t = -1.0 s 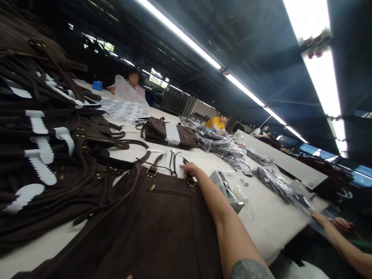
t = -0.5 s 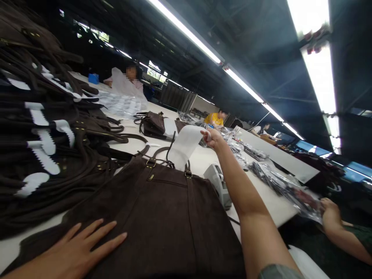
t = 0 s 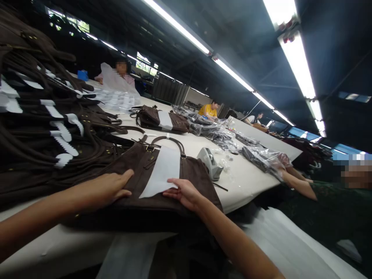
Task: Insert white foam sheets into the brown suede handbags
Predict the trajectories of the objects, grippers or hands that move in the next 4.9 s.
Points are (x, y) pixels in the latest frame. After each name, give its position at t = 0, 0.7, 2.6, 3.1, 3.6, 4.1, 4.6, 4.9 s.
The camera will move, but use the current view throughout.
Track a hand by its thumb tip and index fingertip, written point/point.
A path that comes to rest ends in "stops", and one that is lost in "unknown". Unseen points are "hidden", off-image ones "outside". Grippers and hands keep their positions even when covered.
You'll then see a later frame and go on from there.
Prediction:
white foam strip: (164, 174) (167, 185) (168, 190) (168, 187) (168, 189) (165, 187) (167, 191) (168, 194)
right hand: (169, 177)/(169, 179) (154, 261)/(149, 252) (193, 237)/(185, 209) (180, 182)/(181, 192) (185, 176)/(182, 176) (168, 174)/(171, 182) (184, 181)/(183, 192) (187, 187)/(184, 198)

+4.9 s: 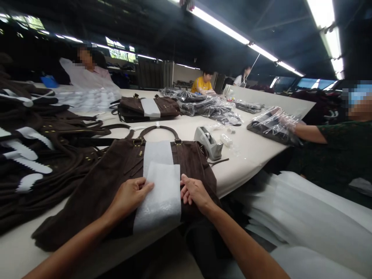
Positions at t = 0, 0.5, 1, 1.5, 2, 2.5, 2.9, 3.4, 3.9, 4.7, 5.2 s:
white foam strip: (159, 188) (156, 188) (159, 187) (161, 188) (157, 184) (158, 185) (159, 185) (162, 176) (164, 175) (164, 172) (160, 184)
piece of clear tape: hidden hidden hidden hidden hidden hidden hidden hidden hidden (223, 151) (175, 158)
left hand: (155, 183)/(144, 195) (148, 180)/(144, 187) (145, 179)/(141, 188) (147, 178)/(144, 186) (152, 168)/(144, 176) (154, 173)/(149, 180) (152, 171)/(150, 172) (167, 186)/(169, 171) (165, 188)/(169, 172) (164, 185)/(170, 171) (171, 188)/(171, 171)
right hand: (180, 176)/(180, 188) (163, 176)/(169, 183) (167, 139)/(171, 141) (178, 142)/(174, 138) (167, 179)/(164, 179) (170, 167)/(171, 174) (168, 170)/(175, 171) (173, 165)/(177, 168) (214, 139)/(216, 143) (224, 152)/(225, 156) (178, 151)/(179, 153)

